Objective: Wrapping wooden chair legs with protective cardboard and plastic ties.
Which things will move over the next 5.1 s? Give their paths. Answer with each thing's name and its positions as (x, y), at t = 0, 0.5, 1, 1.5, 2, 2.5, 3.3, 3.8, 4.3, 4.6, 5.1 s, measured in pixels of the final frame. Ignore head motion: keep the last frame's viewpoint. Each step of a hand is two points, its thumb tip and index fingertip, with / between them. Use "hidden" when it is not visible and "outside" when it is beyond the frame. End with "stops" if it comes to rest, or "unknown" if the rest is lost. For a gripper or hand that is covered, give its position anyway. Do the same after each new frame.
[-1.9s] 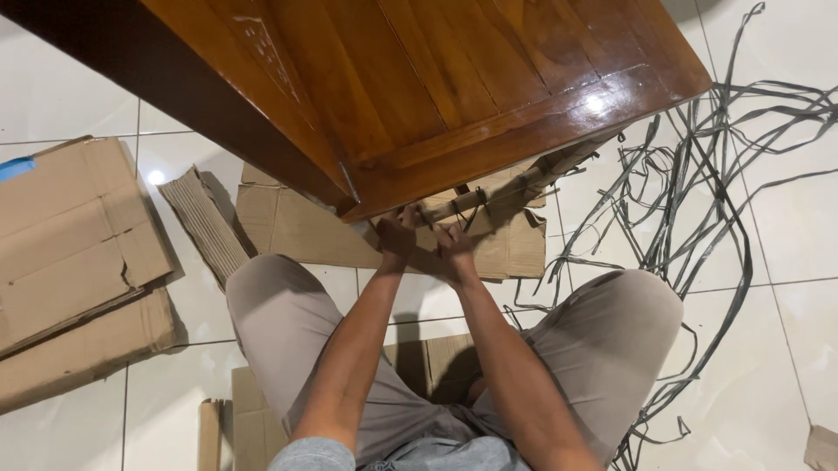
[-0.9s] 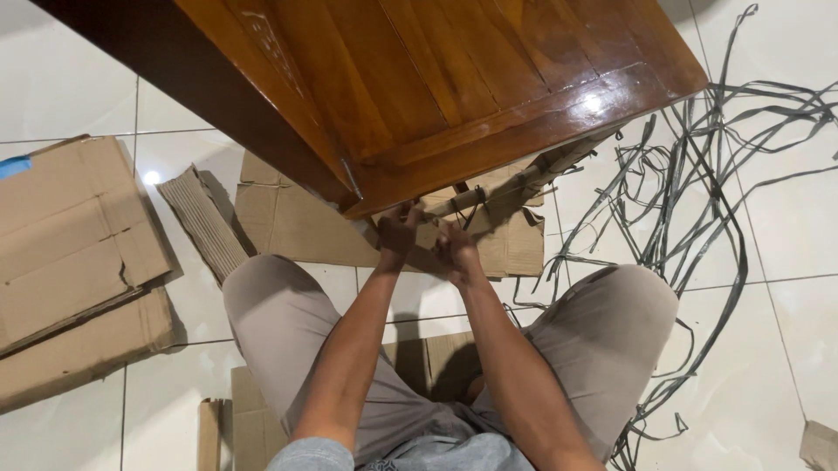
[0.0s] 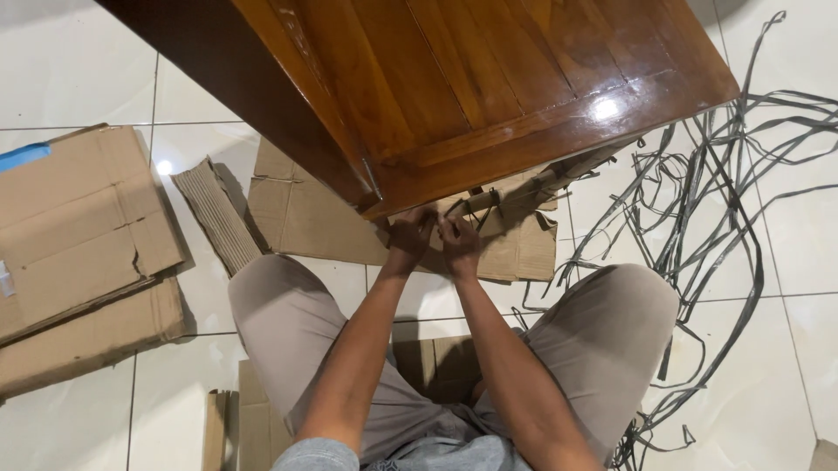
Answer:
left hand: (435, 218)/(435, 213) (437, 221)/(435, 219) (434, 218)/(434, 217) (436, 211)/(428, 205) (434, 216)/(433, 216) (434, 220)/(435, 217) (435, 196)/(409, 203) (436, 203)/(428, 201) (437, 211)/(426, 198) (455, 221)/(446, 194) (492, 296)/(493, 287)
right hand: (439, 218)/(441, 226) (442, 215)/(447, 220) (438, 223)/(438, 222) (441, 223)/(443, 221) (440, 223)/(440, 219) (437, 222)/(438, 219) (437, 236)/(437, 239) (441, 244)/(443, 246) (452, 264)/(452, 258) (457, 275)/(456, 272) (482, 296)/(481, 300)

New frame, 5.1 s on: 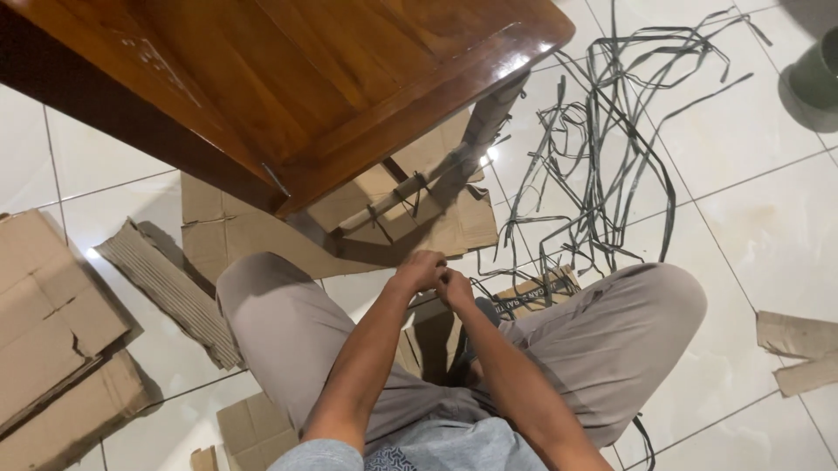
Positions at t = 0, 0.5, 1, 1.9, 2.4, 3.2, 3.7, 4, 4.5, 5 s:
corrugated cardboard strip: (168, 290) (168, 290) (168, 290) (148, 318) (152, 312) (181, 303) (161, 304) (158, 302) (127, 320) (218, 362)
corrugated cardboard strip: hidden hidden hidden (176, 304) (184, 295) (207, 286) (185, 286) (185, 286) (170, 287) (127, 312)
left hand: (444, 275)/(444, 267) (436, 283)/(437, 276) (390, 295)/(390, 286) (255, 334)/(235, 334) (248, 328)/(244, 329) (242, 325)/(244, 329) (269, 299)/(250, 319) (266, 301)/(255, 315) (193, 304)/(188, 301) (221, 333)/(217, 337)
right hand: (436, 279)/(437, 283) (432, 289)/(434, 293) (389, 306)/(391, 305) (353, 321)/(354, 314) (350, 319)/(348, 313) (346, 318)/(344, 313) (346, 317)/(345, 313) (350, 319)/(349, 314) (344, 312)/(343, 308) (309, 298)/(313, 263)

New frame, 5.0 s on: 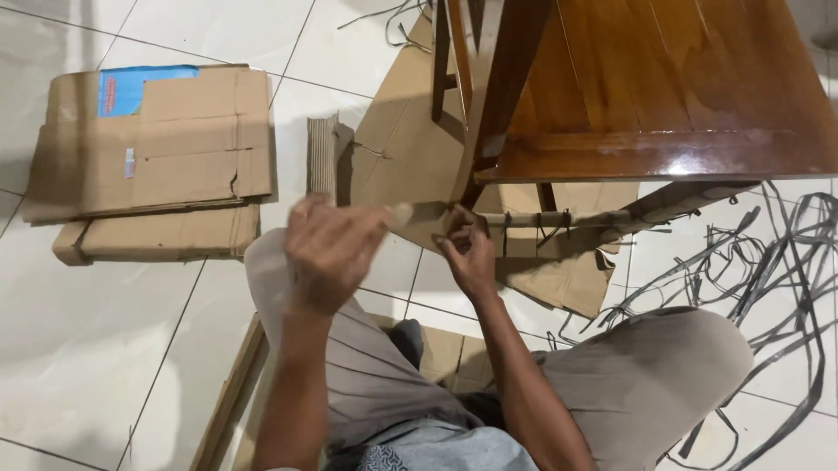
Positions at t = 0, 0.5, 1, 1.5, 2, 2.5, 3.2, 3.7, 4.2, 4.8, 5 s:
glossy wooden chair: (609, 89) (609, 89) (609, 89) (609, 89) (609, 89) (599, 91) (599, 86) (594, 72) (579, 64) (571, 75) (570, 77)
corrugated cardboard strip: (412, 217) (458, 210) (464, 194) (451, 195) (452, 195) (447, 196) (454, 196) (455, 183) (468, 166) (534, 211) (546, 216)
left hand: (384, 213)/(383, 213) (463, 219)/(422, 156) (481, 205)/(454, 157) (477, 195)/(466, 170) (476, 200)/(469, 170) (480, 196)/(443, 165) (480, 209)/(468, 166) (472, 193)/(476, 165) (490, 171)/(482, 145) (557, 224)/(543, 186) (569, 232)/(557, 199)
right hand: (435, 238)/(452, 213) (452, 242)/(453, 234) (455, 240)/(468, 205) (498, 225)/(503, 206) (606, 172)/(664, 182) (601, 174)/(667, 180) (584, 161)/(652, 177) (582, 130)/(638, 126) (610, 109)/(628, 96) (722, 120)/(703, 108) (737, 132)/(715, 107)

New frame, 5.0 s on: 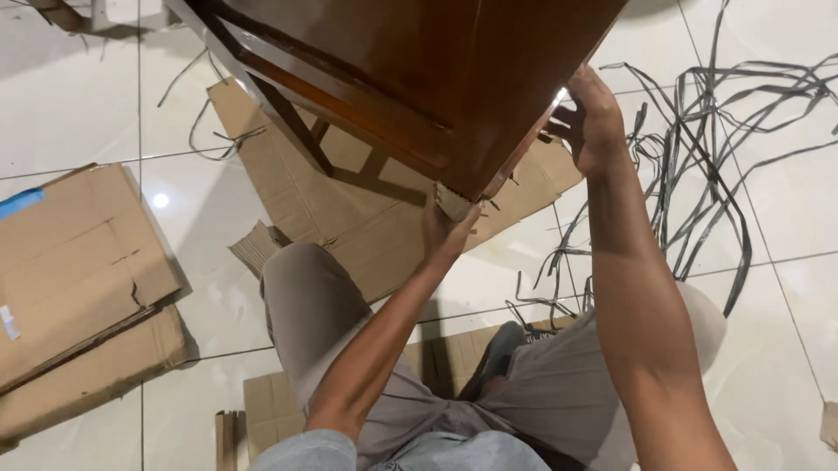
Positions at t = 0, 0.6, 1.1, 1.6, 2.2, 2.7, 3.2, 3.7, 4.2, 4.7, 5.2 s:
black plastic tie: hidden hidden (525, 276) (533, 247) (473, 218) (465, 221) (464, 226) (492, 212) (501, 214) (477, 215) (466, 217)
left hand: (479, 209)/(458, 182) (487, 206)/(457, 171) (491, 208)/(449, 165) (469, 219)/(415, 194) (459, 226)/(416, 191) (458, 222)/(430, 178) (463, 216)/(439, 171) (484, 196)/(444, 167) (483, 194)/(450, 169) (484, 204)/(463, 174) (477, 211)/(459, 172)
right hand: (574, 78)/(552, 59) (548, 220)/(548, 225) (522, 275)/(530, 262) (526, 256)/(529, 251) (460, 222)/(480, 198) (455, 211)/(479, 179) (458, 211)/(469, 190) (510, 205)/(513, 186) (507, 201)/(531, 171) (488, 181)/(517, 160) (474, 179)/(474, 183)

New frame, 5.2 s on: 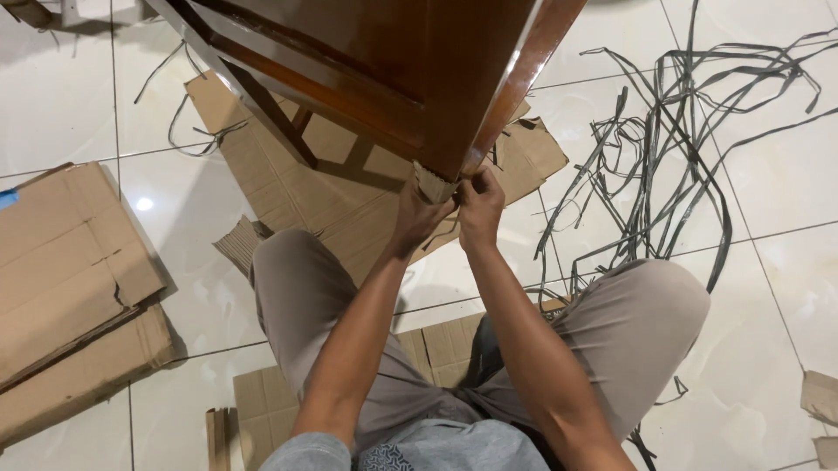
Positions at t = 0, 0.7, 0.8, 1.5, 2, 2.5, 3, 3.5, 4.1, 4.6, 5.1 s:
black plastic tie: (452, 209) (453, 203) (453, 203) (444, 217) (442, 221) (437, 206) (425, 202) (430, 203) (437, 195) (434, 221) (432, 220)
left hand: (463, 203)/(444, 165) (458, 197)/(436, 158) (457, 196)/(427, 149) (424, 201)/(425, 170) (419, 170)/(422, 171) (424, 217)/(424, 206) (419, 206)/(423, 195) (424, 203)/(425, 192) (427, 209)/(426, 214) (432, 220)/(430, 225) (440, 234)/(439, 233)
right hand: (458, 171)/(459, 175) (427, 190)/(449, 170) (425, 189)/(447, 164) (421, 187)/(449, 160) (421, 191)/(451, 157) (427, 193)/(451, 160) (427, 194)/(439, 166) (449, 203)/(446, 175) (458, 190)/(453, 193) (443, 205)/(443, 206) (432, 207)/(440, 215)

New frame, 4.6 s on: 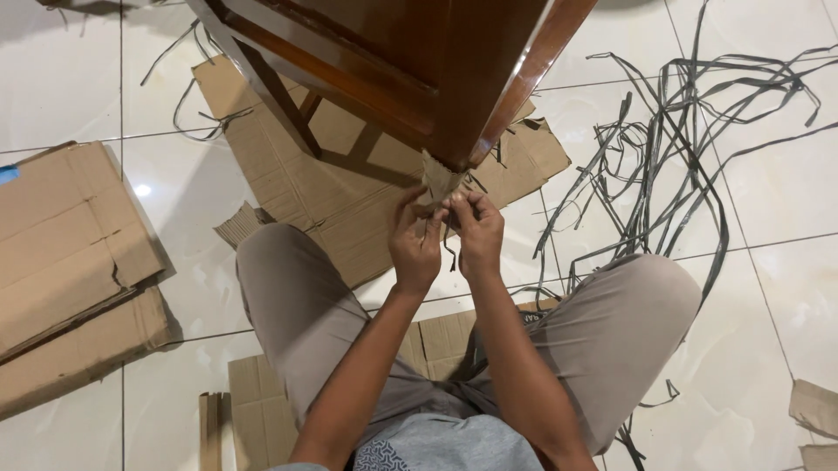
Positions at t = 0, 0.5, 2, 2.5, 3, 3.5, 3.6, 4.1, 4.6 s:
black plastic tie: (444, 212) (442, 211) (433, 198) (440, 204) (438, 195) (437, 195) (434, 195) (436, 190) (438, 185)
left hand: (443, 210)/(440, 215) (450, 225)/(449, 224) (427, 190)/(433, 203) (430, 193)/(437, 200) (439, 189)/(438, 194) (434, 202)/(432, 202) (431, 200)/(430, 200) (433, 193)/(435, 196) (434, 198)/(437, 194)
right hand: (453, 196)/(453, 198) (443, 198)/(451, 206) (442, 209)/(444, 209) (454, 225)/(455, 228) (437, 214)/(445, 204) (450, 202)/(445, 201) (449, 202)/(446, 203) (448, 200)/(446, 202) (448, 195)/(445, 197)

